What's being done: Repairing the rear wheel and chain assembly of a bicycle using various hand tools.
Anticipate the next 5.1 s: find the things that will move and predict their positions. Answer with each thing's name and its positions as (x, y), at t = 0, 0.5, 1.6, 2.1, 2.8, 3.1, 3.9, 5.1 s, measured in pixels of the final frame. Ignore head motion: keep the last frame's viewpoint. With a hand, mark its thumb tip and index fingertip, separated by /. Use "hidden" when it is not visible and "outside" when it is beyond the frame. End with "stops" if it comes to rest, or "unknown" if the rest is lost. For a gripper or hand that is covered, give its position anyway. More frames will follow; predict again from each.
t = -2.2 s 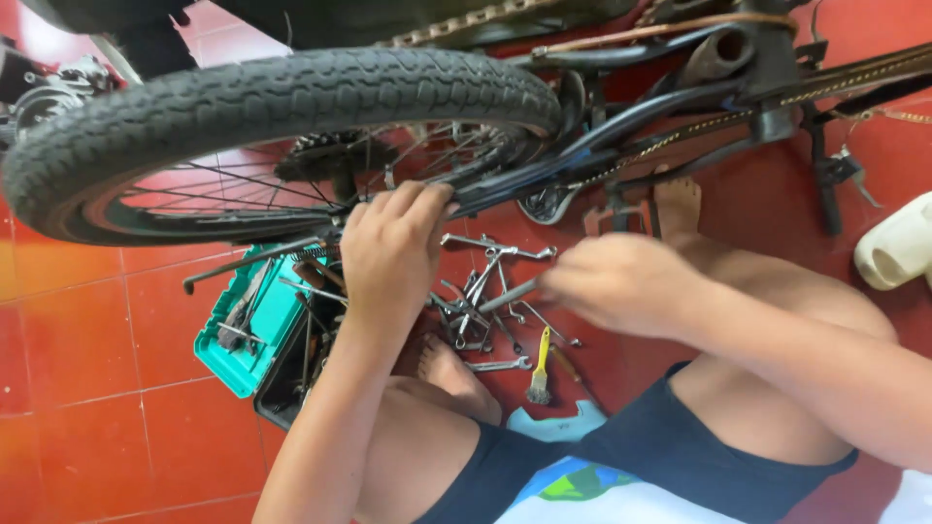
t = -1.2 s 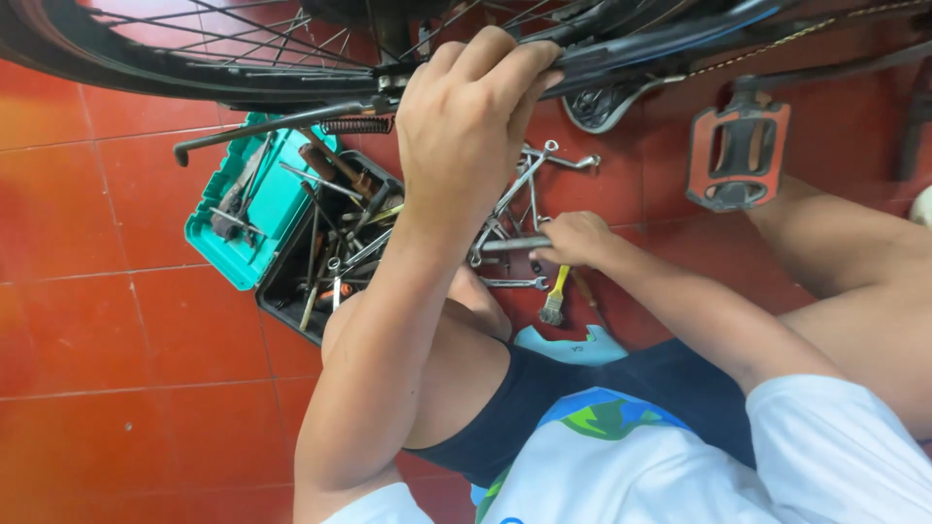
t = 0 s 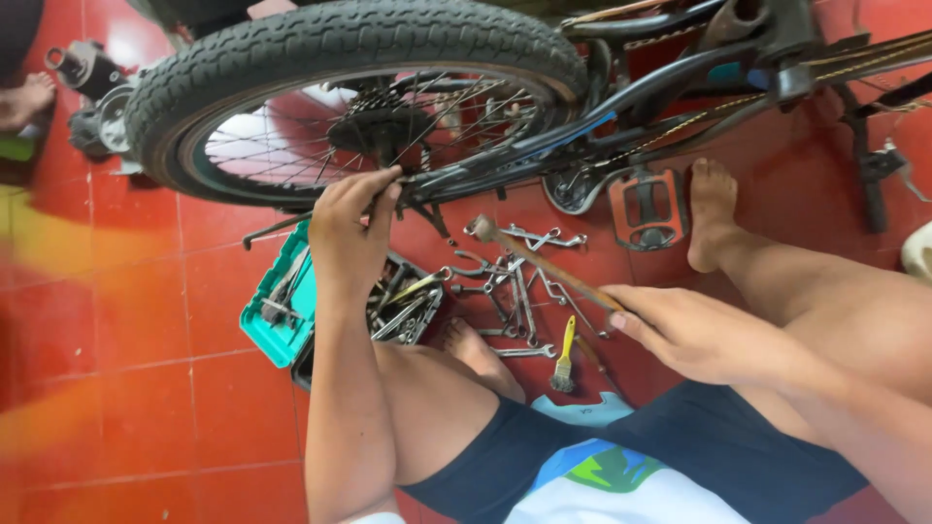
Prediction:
metal-handled hammer: (550, 269) (517, 247) (512, 256) (536, 327) (559, 333) (557, 332) (557, 336) (564, 320)
black bicycle kickstand: (284, 224) (284, 224) (342, 206) (340, 203) (315, 228) (298, 233) (308, 246) (351, 220)
left hand: (396, 185)/(403, 171) (393, 186)/(390, 174) (339, 224)/(316, 201) (345, 213)/(313, 196) (297, 231)/(273, 237) (275, 232)/(232, 240) (306, 228)/(261, 234) (474, 259)/(473, 247)
right hand: (620, 311)/(599, 303) (523, 310)/(508, 304) (524, 306)/(520, 307) (555, 349)/(564, 357) (570, 333)/(577, 328) (568, 329)/(576, 326) (568, 325)/(575, 320) (556, 269)/(556, 263)

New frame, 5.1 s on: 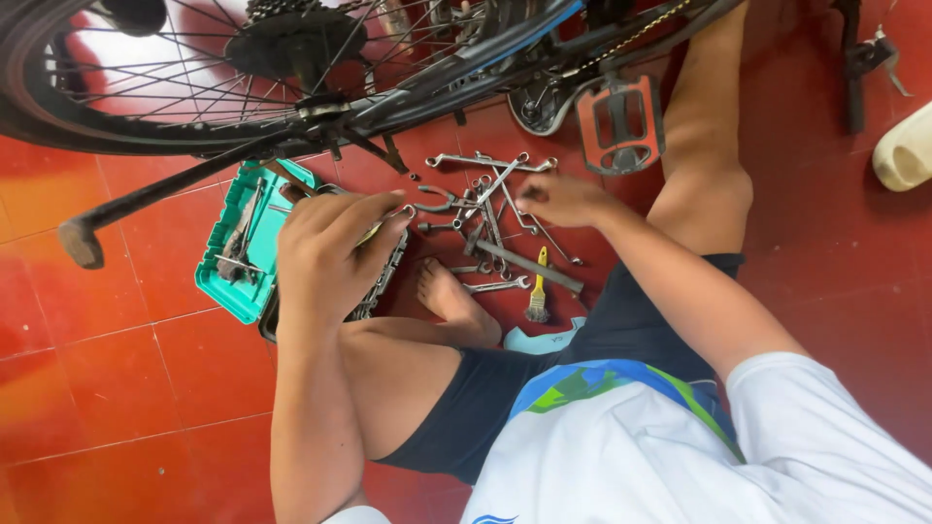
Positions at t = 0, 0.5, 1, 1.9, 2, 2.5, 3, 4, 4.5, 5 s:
silver ring wrench: (552, 240) (546, 236) (541, 232) (553, 163) (563, 159) (570, 72) (572, 72) (564, 76) (575, 73) (540, 97)
left hand: (406, 212)/(402, 198) (409, 161)/(408, 139) (414, 171)/(411, 148) (462, 173)/(456, 124) (467, 156)/(451, 99) (470, 160)/(454, 105) (470, 154)/(437, 71) (425, 97)/(435, 68) (428, 96)/(434, 67) (427, 83)/(430, 67)
right hand: (518, 205)/(519, 197) (538, 244)/(547, 236) (550, 243)/(555, 237) (564, 188)/(563, 150) (577, 175)/(573, 137) (568, 104)/(574, 36) (571, 106)/(580, 42) (553, 109)/(571, 57) (575, 108)/(580, 52) (529, 122)/(545, 87)

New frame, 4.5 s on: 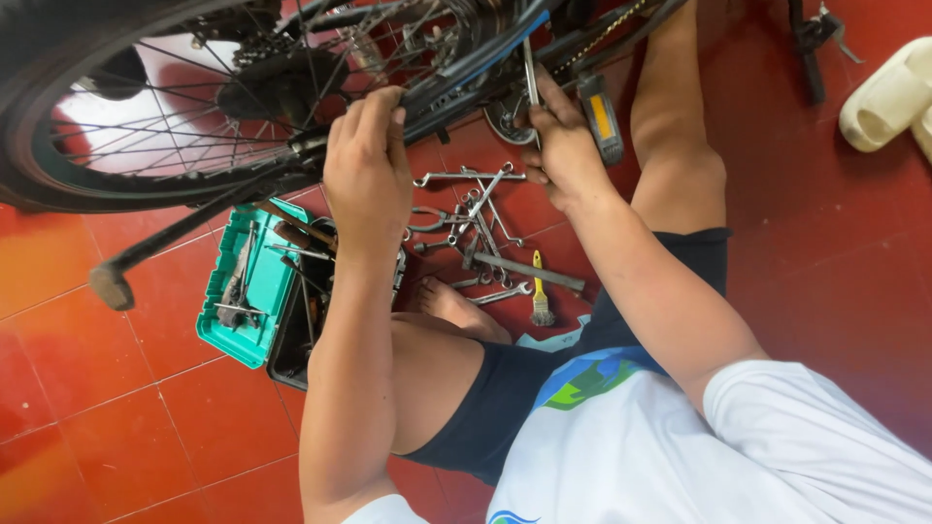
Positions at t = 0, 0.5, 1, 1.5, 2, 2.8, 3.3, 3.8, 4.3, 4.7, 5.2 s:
silver ring wrench: (532, 84) (504, 111) (707, 104) (580, 42) (571, 51) (546, 71) (531, 77) (520, 103) (549, 82) (585, 78) (577, 47)
right hand: (537, 115)/(533, 66) (497, 135)/(508, 103) (724, 125)/(706, 128) (629, 54)/(602, 35) (601, 69)/(588, 49) (565, 121)/(566, 106) (542, 113)/(535, 122) (520, 122)/(506, 127) (526, 130)/(518, 140) (617, 98)/(603, 98) (619, 70)/(602, 46)

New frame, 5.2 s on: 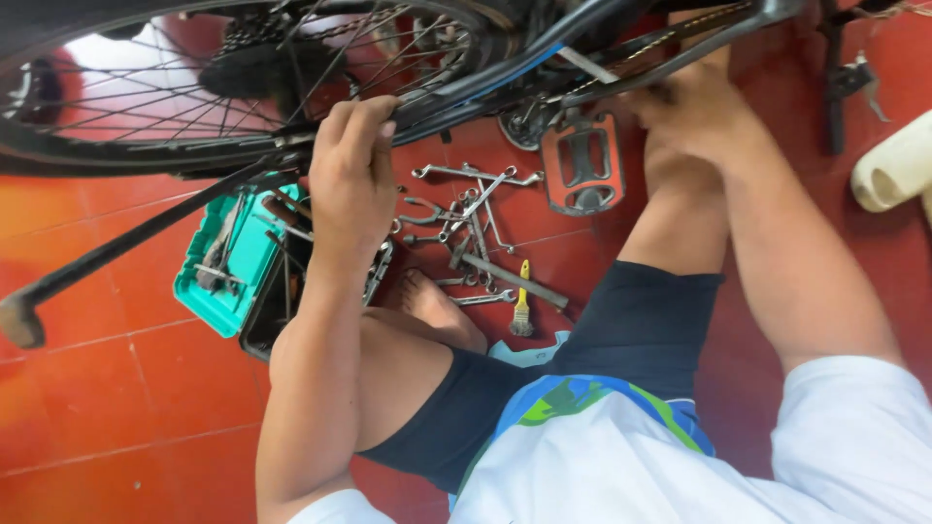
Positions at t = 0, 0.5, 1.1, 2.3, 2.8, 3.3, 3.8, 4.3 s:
silver ring wrench: (597, 71) (543, 108) (569, 102) (568, 89) (558, 96) (532, 127) (520, 126) (522, 117)
right hand: (638, 104)/(624, 75) (545, 153)/(540, 151) (593, 140)/(586, 165) (615, 111)/outside (592, 136)/(574, 136) (536, 135)/(515, 156) (520, 129)/(494, 152) (515, 129)/(487, 156)

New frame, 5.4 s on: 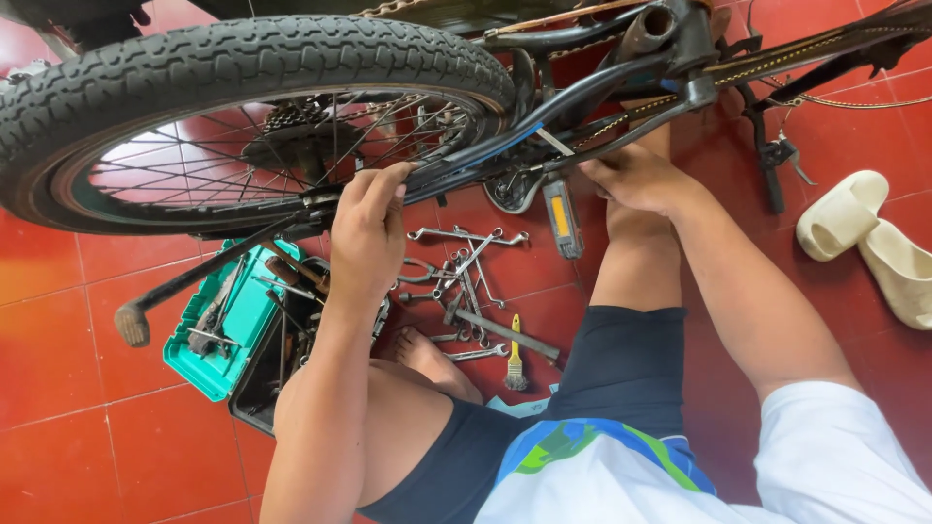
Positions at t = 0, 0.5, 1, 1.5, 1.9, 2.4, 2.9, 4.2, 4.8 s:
silver ring wrench: (562, 148) (541, 160) (516, 177) (537, 174) (499, 286) (497, 313) (496, 296) hidden hidden
left hand: (398, 184)/(414, 164) (396, 186)/(412, 167) (399, 187)/(411, 168) (402, 191)/(415, 168) (411, 215)/(395, 161) (373, 318)/(374, 276) (251, 338)/(247, 325) (338, 358)/(347, 366) (350, 323)/(336, 329)
right hand: (580, 158)/(590, 188) (556, 182)/(543, 186) (522, 184)/(499, 200) (526, 194)/(526, 209) (496, 298)/(495, 314) (499, 329)/(504, 320) (502, 337)/(508, 329) (513, 335)/(506, 325) (495, 323)/(492, 315)

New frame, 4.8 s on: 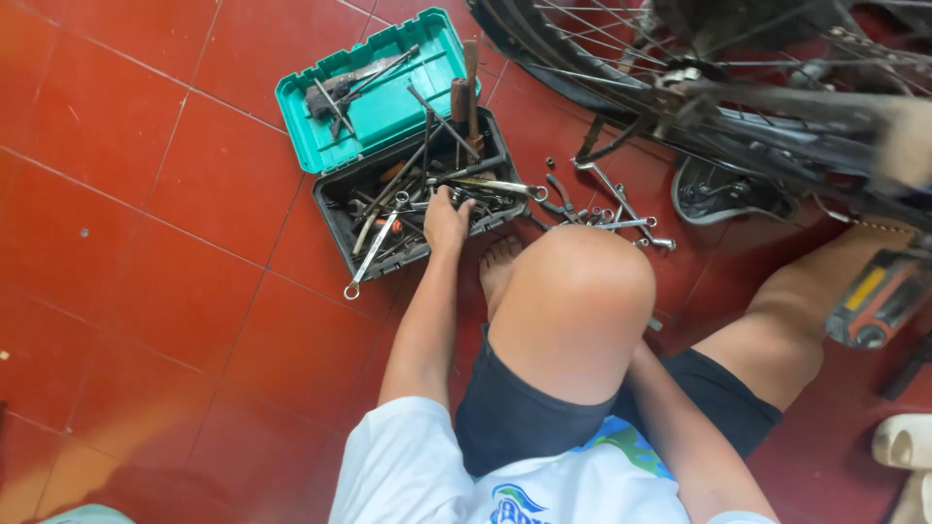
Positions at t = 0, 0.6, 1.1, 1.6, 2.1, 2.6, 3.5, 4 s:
folding bike multi-tool: (456, 196) (626, 239) (875, 411) (883, 385) (836, 374) (879, 385) (862, 388) (843, 368)
left hand: (472, 201)/(453, 196) (612, 255)/(573, 217) (910, 404)/(900, 374) (874, 428)/outside (851, 412)/(848, 354) (876, 416)/(874, 371) (868, 412)/(859, 383) (871, 403)/(843, 376)
right hand: (594, 301)/(591, 290) (700, 298)/(690, 283) (897, 423)/(870, 379) (821, 401)/(816, 369) (792, 397)/(790, 373) (842, 406)/(901, 409) (811, 401)/(874, 401) (814, 390)/(851, 378)

